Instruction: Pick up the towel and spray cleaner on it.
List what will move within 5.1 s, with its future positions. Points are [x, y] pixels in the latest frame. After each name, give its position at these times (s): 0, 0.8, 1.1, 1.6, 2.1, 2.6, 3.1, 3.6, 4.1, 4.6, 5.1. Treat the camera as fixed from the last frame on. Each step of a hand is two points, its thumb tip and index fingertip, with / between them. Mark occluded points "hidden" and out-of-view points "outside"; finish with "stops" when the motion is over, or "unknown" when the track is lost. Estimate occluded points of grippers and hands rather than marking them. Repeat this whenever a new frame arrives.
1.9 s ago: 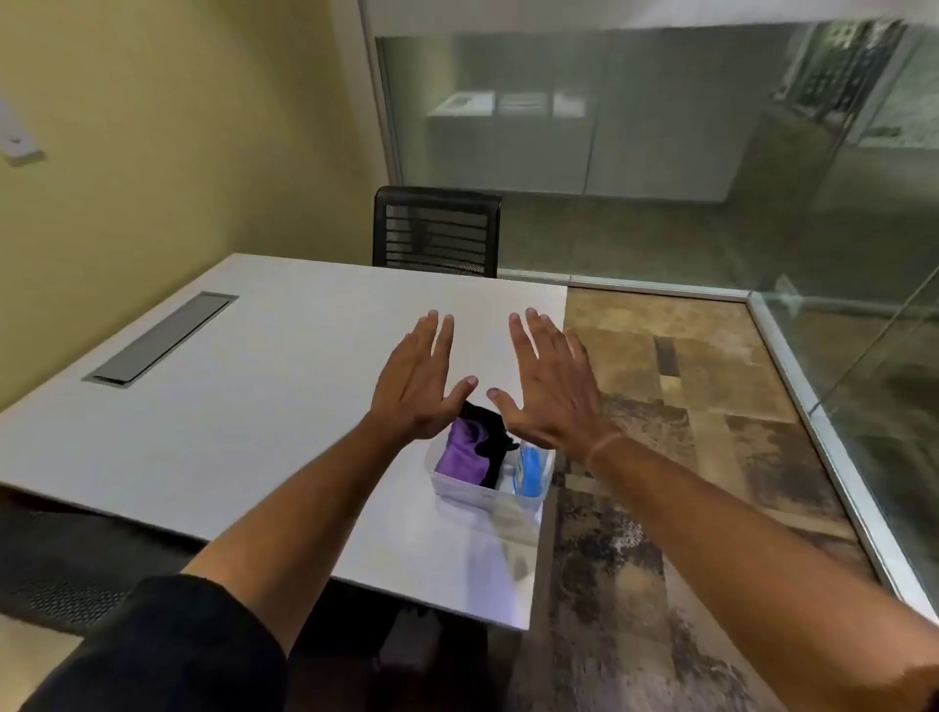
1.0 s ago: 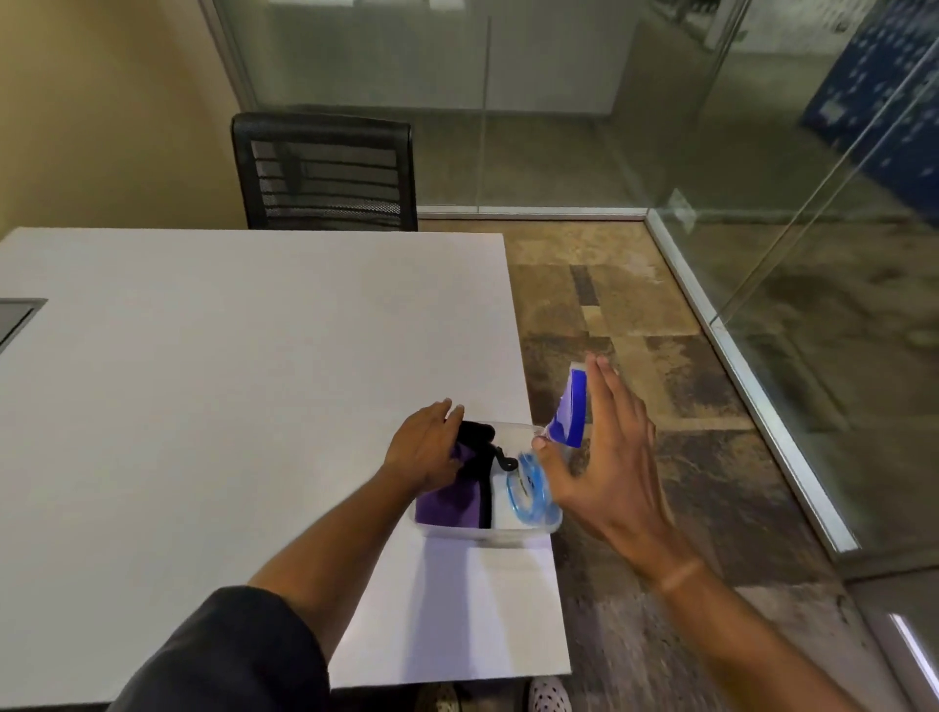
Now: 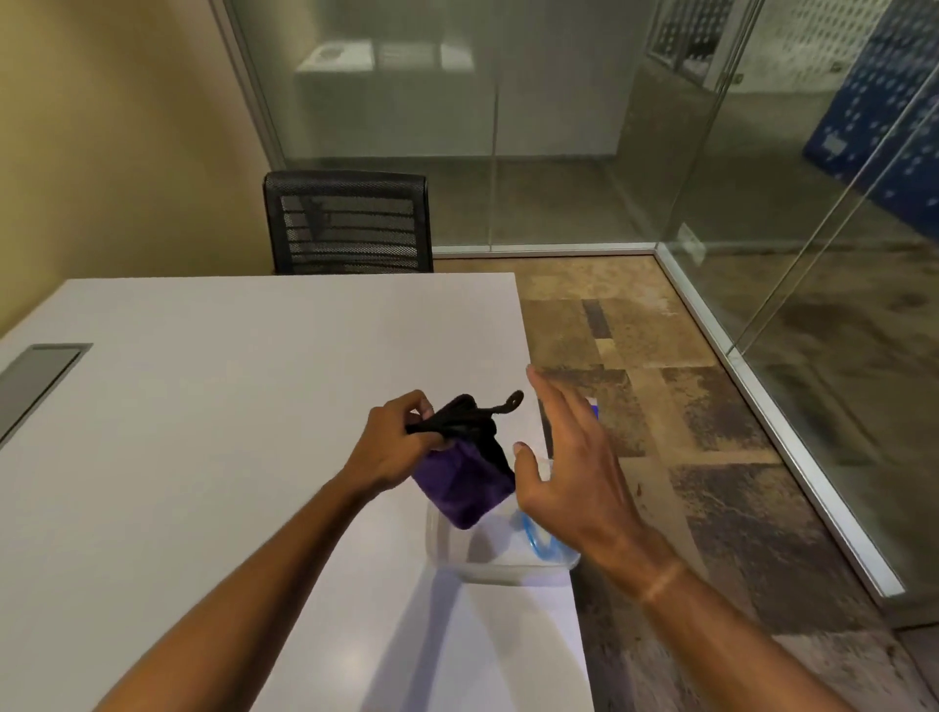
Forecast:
purple towel with black trim: [465, 462] [470, 462] [483, 467] [463, 459] [459, 458] [470, 443] [470, 436] [464, 420] [455, 409] [459, 415] [433, 419]
spray bottle of blue cleaner: [547, 526] [547, 526] [547, 526] [553, 492] [559, 460] [586, 562] [578, 582] [594, 616] [613, 621] [577, 572] [584, 521]
left hand: [444, 443]/[424, 433] [444, 396]/[465, 389] [452, 399]/[482, 402] [430, 399]/[453, 403] [410, 397]/[448, 405] [430, 381]/[462, 393] [428, 373]/[457, 383] [414, 360]/[445, 368] [399, 344]/[433, 350] [407, 350]/[439, 358] [379, 357]/[413, 363]
right hand: [516, 443]/[527, 361] [462, 403]/[468, 381] [491, 393]/[510, 364] [551, 486]/[585, 415] [545, 393]/[557, 384] [535, 489]/[523, 476] [516, 486]/[512, 485] [531, 532]/[527, 523] [551, 530]/[542, 522] [535, 478]/[526, 471] [572, 421]/[567, 406]

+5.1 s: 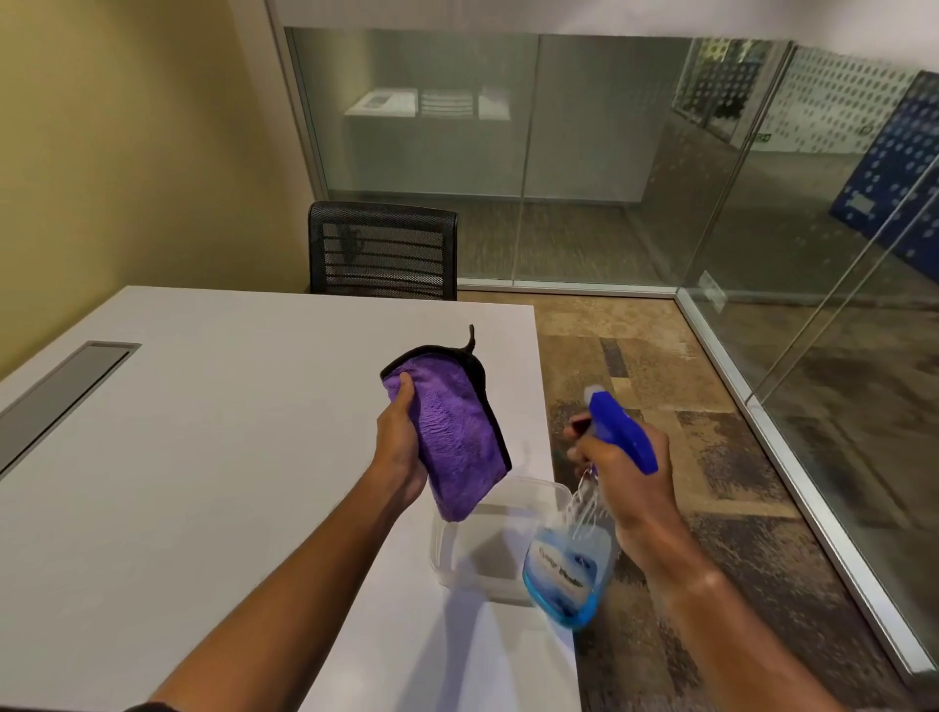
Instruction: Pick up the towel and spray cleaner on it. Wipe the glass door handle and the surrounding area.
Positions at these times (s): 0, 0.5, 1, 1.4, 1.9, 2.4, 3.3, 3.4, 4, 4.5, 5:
purple towel with black trim: [452, 430] [437, 444] [443, 441] [457, 409] [523, 396] [658, 439] outside outside outside outside outside
spray bottle of blue cleaner: [581, 531] [552, 508] [554, 517] [562, 534] [562, 534] [562, 534] hidden hidden hidden hidden hidden
left hand: [409, 373]/[438, 382] [395, 387]/[426, 396] [404, 383]/[434, 392] [422, 345]/[452, 356] [492, 297]/[538, 328] [644, 329]/[664, 347] outside outside outside outside outside
right hand: [576, 441]/[572, 427] [556, 435]/[565, 435] [543, 453]/[567, 445] [588, 433]/[638, 389] [529, 345]/[522, 347] [650, 398]/[693, 376] outside outside outside outside outside

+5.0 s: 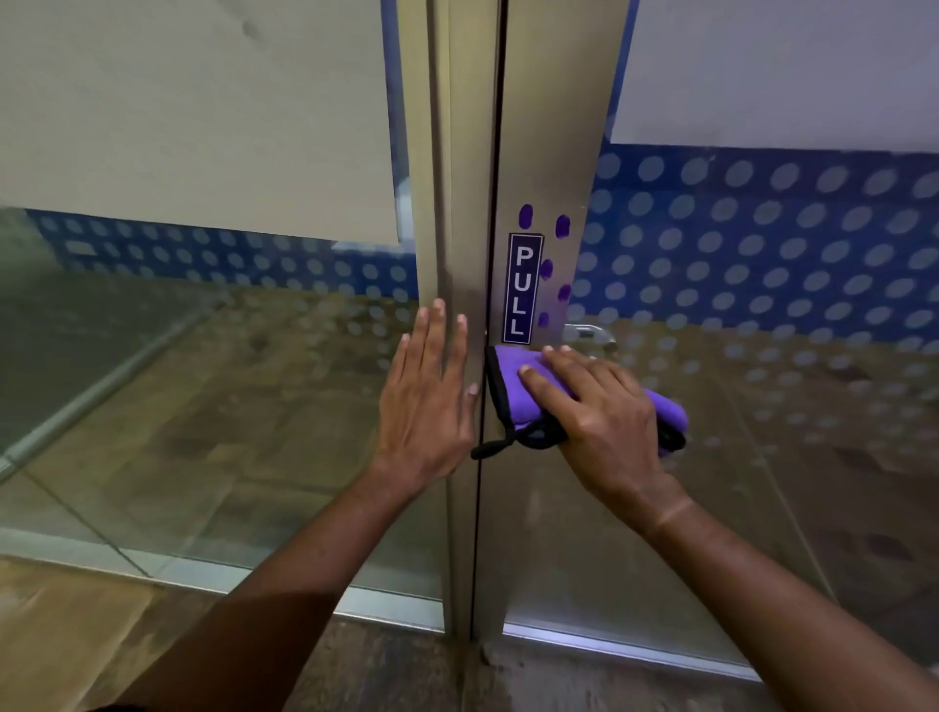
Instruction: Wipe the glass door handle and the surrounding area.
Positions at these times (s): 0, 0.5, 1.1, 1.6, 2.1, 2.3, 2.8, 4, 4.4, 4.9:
purple towel with black trim: [565, 399] [566, 403] [578, 404] [584, 405] [584, 406] [610, 412] [615, 412] [585, 422] [584, 417] [533, 433]
left hand: [471, 387]/[455, 314] [474, 341]/[461, 275] [487, 314]/[469, 257] [484, 314]/[464, 263] stops
right hand: [551, 392]/[538, 365] [523, 451]/[516, 390] [507, 418]/[528, 379] [510, 415]/[528, 384] [507, 414]/[511, 372] [545, 429]/[554, 393] [556, 427]/[568, 399] [647, 381]/[609, 373] [635, 387]/[599, 366] [566, 402]/[542, 388]

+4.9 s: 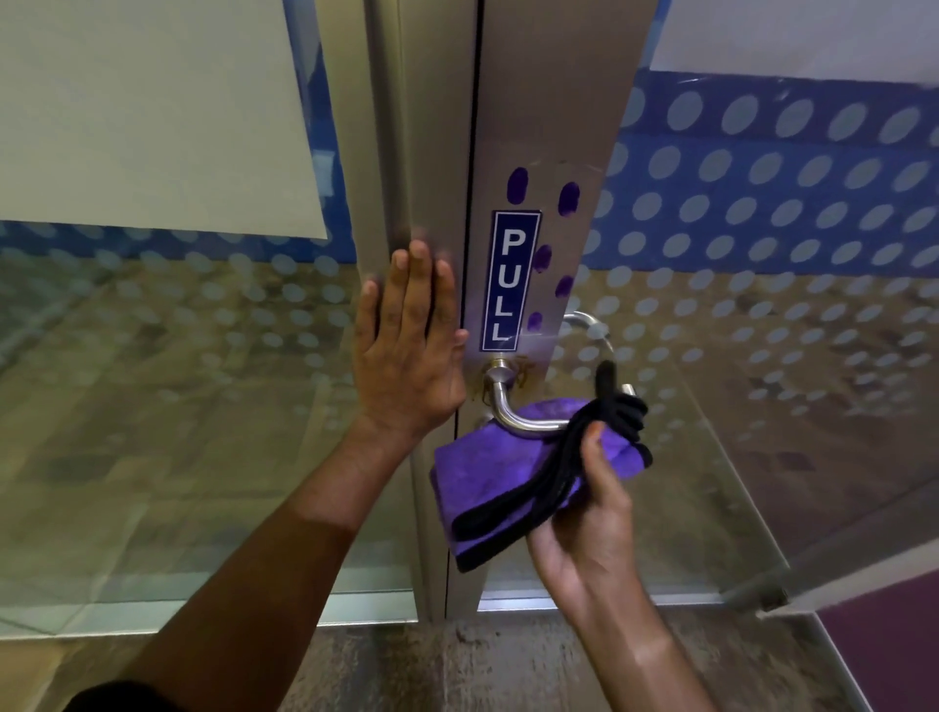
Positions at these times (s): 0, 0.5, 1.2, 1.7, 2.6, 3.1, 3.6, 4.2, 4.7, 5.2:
purple towel with black trim: [536, 470] [661, 401] [577, 423] [587, 459] [568, 439] [589, 432] [586, 390] [597, 397] [593, 395] [581, 392]
right hand: [574, 428]/[539, 408] [618, 465]/[645, 421] [523, 475]/[527, 408] [559, 498]/[532, 432] [536, 449]/[503, 406] [563, 454]/[519, 405] [525, 392]/[502, 364] [532, 395]/[510, 355] [532, 399]/[512, 361] [511, 397]/[492, 381]

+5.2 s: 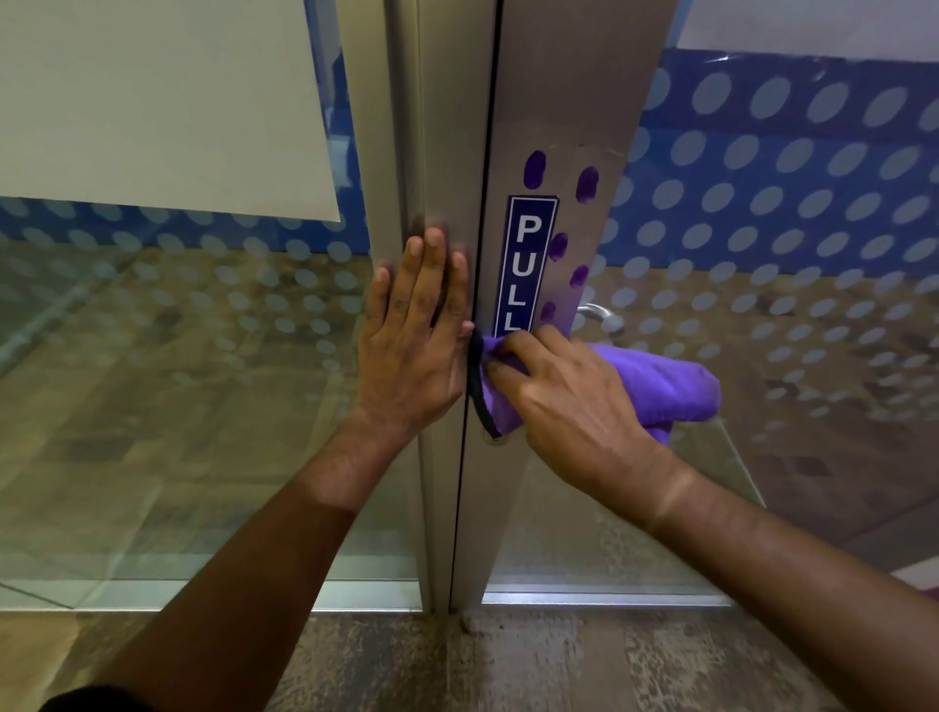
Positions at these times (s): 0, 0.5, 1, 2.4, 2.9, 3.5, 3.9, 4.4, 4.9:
purple towel with black trim: [594, 385] [599, 387] [602, 392] [562, 428] [561, 409] [570, 394] [573, 401] stops
left hand: [465, 313]/[446, 249] [462, 313]/[446, 247] [464, 313]/[448, 249] [464, 313]/[449, 254] [466, 314]/[448, 257] [466, 319]/[445, 261] [466, 337]/[445, 282] stops
right hand: [522, 387]/[503, 371] [531, 387]/[517, 373] [544, 393]/[530, 365] [536, 453]/[565, 415] [557, 429]/[544, 389] [553, 403]/[559, 361] [554, 421]/[559, 366] [560, 423]/[555, 377] [546, 414]/[550, 369]

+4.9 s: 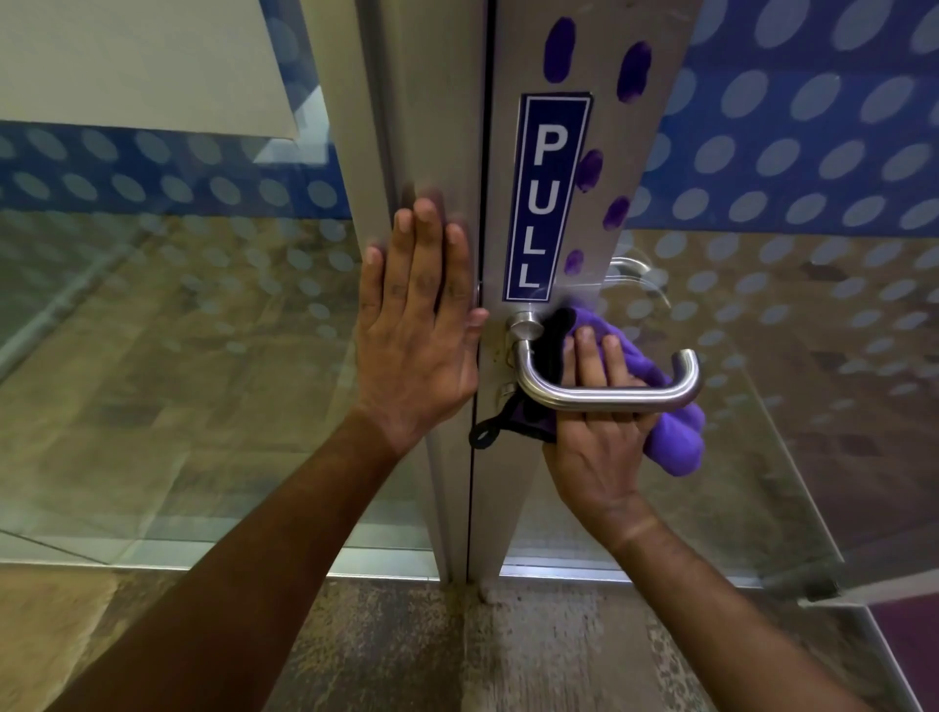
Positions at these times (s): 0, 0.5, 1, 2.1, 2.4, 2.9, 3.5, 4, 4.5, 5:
purple towel with black trim: [605, 380] [620, 372] [626, 374] [478, 457] [467, 403] [475, 399] [466, 409] [471, 412] [475, 415] [478, 399]
left hand: [474, 298]/[443, 225] [474, 299]/[443, 224] [475, 296]/[439, 223] [447, 308]/[420, 226] [455, 317]/[421, 228] [447, 311]/[418, 224] [444, 311]/[418, 227] [444, 308]/[417, 226] [442, 308]/[420, 227] [455, 312]/[420, 229]
right hand: [569, 389]/[575, 336] [573, 372]/[574, 320] [581, 376]/[574, 324] [484, 477]/[492, 447] [472, 421]/[486, 383] [477, 393]/[481, 403] [486, 408]/[475, 420] [485, 412]/[475, 423] [485, 430]/[478, 432] [482, 407]/[477, 419]

